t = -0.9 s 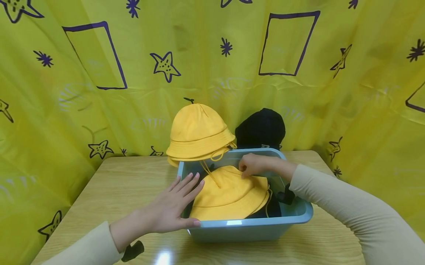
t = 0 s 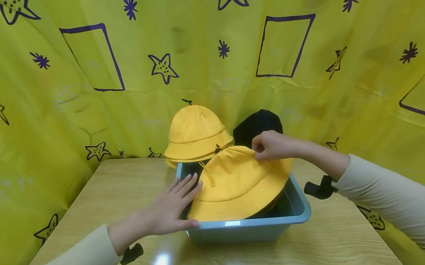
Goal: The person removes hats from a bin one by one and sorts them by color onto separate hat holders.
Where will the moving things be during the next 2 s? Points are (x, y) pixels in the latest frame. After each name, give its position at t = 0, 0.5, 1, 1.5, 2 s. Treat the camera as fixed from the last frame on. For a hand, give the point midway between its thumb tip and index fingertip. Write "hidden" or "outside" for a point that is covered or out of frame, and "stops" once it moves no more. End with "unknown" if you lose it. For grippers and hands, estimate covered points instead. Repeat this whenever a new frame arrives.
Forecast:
yellow bucket hat with green sprout: (240, 183) (260, 161) (266, 153) (260, 135) (234, 139)
left hand: (205, 202) (204, 201) (208, 190) (209, 161) (195, 128)
right hand: (261, 157) (282, 133) (287, 121) (290, 101) (276, 122)

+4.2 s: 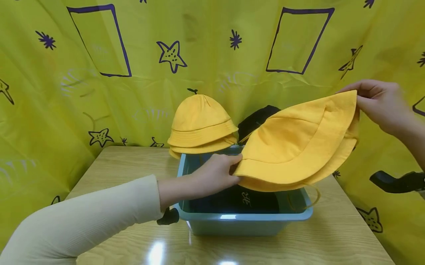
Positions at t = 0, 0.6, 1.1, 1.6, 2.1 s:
yellow bucket hat with green sprout: (302, 143) (328, 164) (304, 137) (274, 138) (255, 106)
left hand: (249, 170) (287, 213) (239, 154) (215, 136) (208, 120)
right hand: (344, 96) (330, 99) (356, 90) (334, 114) (323, 100)

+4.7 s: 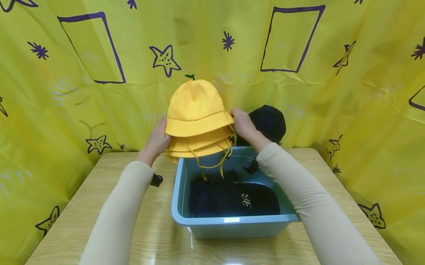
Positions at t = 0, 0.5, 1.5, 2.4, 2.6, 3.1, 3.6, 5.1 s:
yellow bucket hat with green sprout: (197, 108) (199, 120) (198, 121) (202, 117) stops
black cap with gothic R: (242, 199) (242, 199) (242, 199) (242, 199) (242, 201) (249, 201) (254, 195) (262, 147)
left hand: (173, 120) (174, 130) (190, 147) (203, 202) (202, 202) unknown
right hand: (234, 119) (236, 130) (232, 147) (218, 195) (220, 198) (228, 197) (252, 180) (286, 115)

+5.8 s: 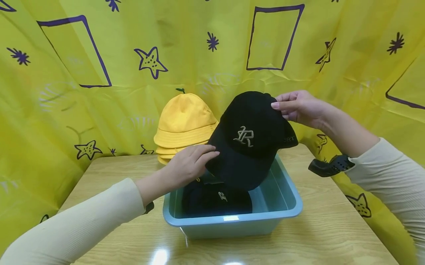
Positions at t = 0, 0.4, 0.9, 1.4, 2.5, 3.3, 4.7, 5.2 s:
black cap with gothic R: (250, 138) (247, 133) (240, 111) (248, 99) (252, 76) (251, 109) (250, 126) (246, 122)
left hand: (215, 157) (214, 151) (212, 130) (211, 118) (239, 96) (248, 129) (238, 157) (222, 163)
right hand: (274, 107) (278, 105) (283, 106) (295, 105) (282, 96) (280, 131) (280, 150) (264, 143)

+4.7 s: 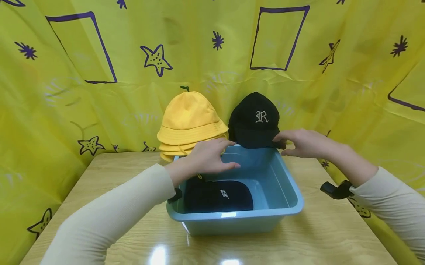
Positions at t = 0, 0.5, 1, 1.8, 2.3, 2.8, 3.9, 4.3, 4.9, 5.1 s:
navy cap with white block R: (218, 196) (218, 196) (218, 196) (218, 196) (218, 196) (226, 199) (225, 179) (219, 153) (221, 152) (232, 158)
left hand: (240, 155) (226, 160) (204, 188) (192, 195) unknown
right hand: (282, 149) (267, 142) (243, 144) (203, 178) (199, 193) (207, 202) (233, 159) (245, 132) (257, 127) (256, 128)

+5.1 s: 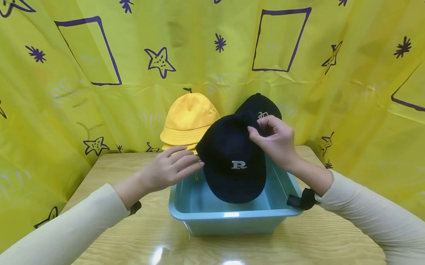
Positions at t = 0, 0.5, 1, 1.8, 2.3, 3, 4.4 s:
navy cap with white block R: (232, 157) (226, 145) (232, 152) (236, 115) (241, 72) (258, 60) (259, 112)
left hand: (201, 164) (212, 170) (204, 166) (205, 133) (217, 95) (240, 81) (252, 133)
right hand: (257, 129) (261, 119) (261, 126) (261, 137) (275, 97) (287, 88) (291, 135)

